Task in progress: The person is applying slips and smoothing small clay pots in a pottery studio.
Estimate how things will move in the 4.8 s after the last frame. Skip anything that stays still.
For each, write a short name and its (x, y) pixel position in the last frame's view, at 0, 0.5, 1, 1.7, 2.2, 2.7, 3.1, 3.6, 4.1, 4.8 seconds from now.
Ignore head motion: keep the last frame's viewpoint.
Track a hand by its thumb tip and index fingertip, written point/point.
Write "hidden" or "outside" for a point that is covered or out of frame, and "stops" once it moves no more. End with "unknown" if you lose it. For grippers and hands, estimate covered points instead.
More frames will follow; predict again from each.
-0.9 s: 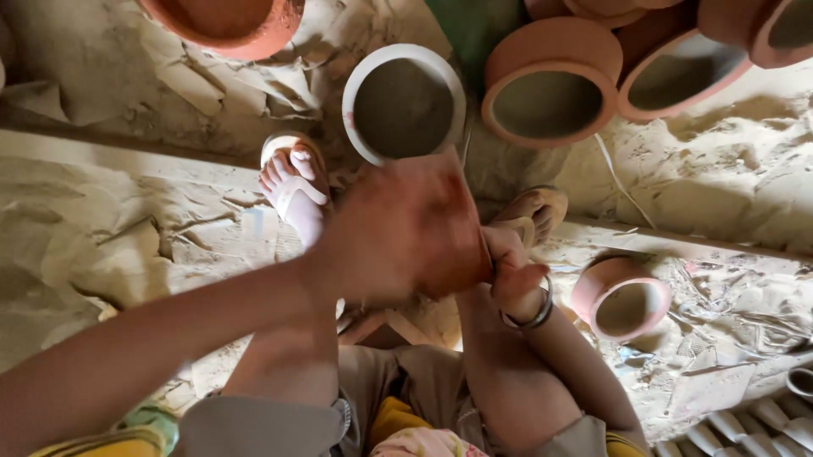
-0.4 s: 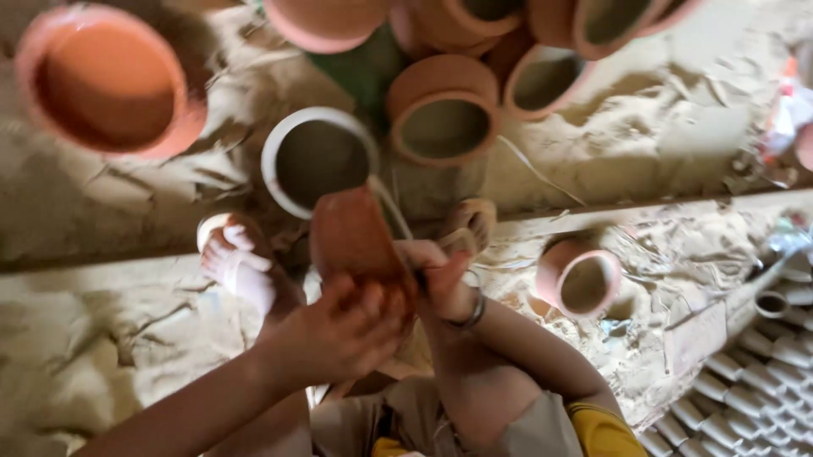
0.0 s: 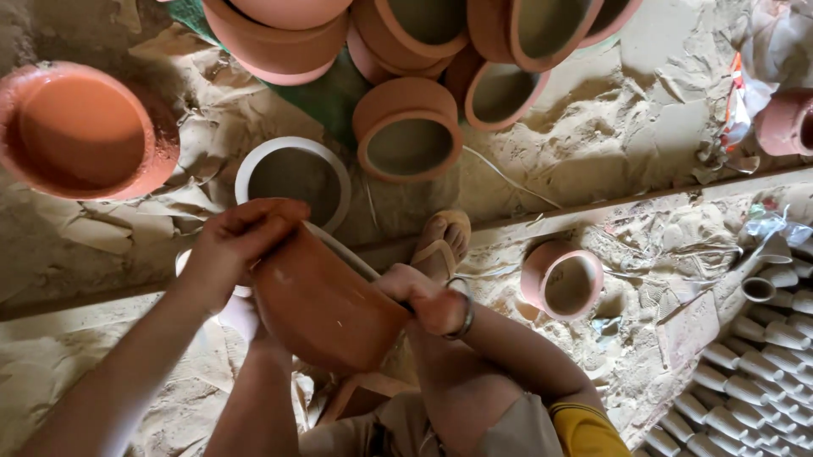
red slip-coated clay pot with gray rim: (330, 298) (340, 250) (347, 260) (325, 280) (327, 285) (336, 264) (305, 310) (321, 277) (305, 303) (341, 259)
slip-soaked reddish cloth: (273, 218) (362, 295) (292, 226) (278, 226) (269, 228) (328, 317) (266, 235) (281, 291) (236, 241) (318, 310)
left hand: (291, 227)/(302, 211) (356, 316)/(366, 297) (321, 251)/(326, 231) (290, 232)/(295, 212) (282, 237)/(289, 223) (317, 341)/(323, 325) (277, 260)/(281, 236) (299, 314)/(306, 282) (260, 244)/(270, 229) (329, 323)/(330, 325)
right hand: (435, 294)/(366, 308) (422, 225)/(345, 253) (438, 226)/(371, 270) (417, 232)/(342, 287) (415, 265)/(345, 291) (348, 270)/(325, 278) (325, 292)/(298, 315) (341, 242)/(318, 275) (337, 295)/(305, 314) (344, 252)/(338, 283)

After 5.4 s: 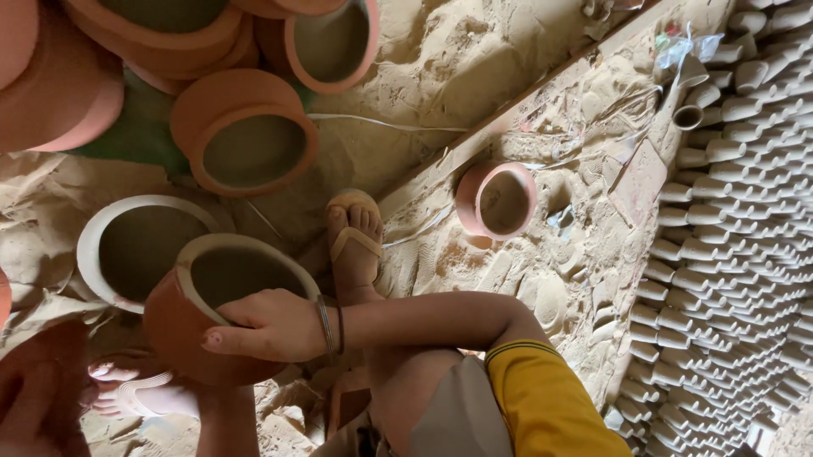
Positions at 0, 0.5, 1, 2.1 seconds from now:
red slip-coated clay pot with gray rim: (229, 308) (232, 304) (246, 275) (240, 270)
slip-soaked reddish cloth: (128, 372) (58, 368) (55, 340) (267, 361)
right hand: (211, 339)/(232, 343) (211, 330)/(237, 343) (299, 252)/(259, 264) (273, 208)/(230, 234)

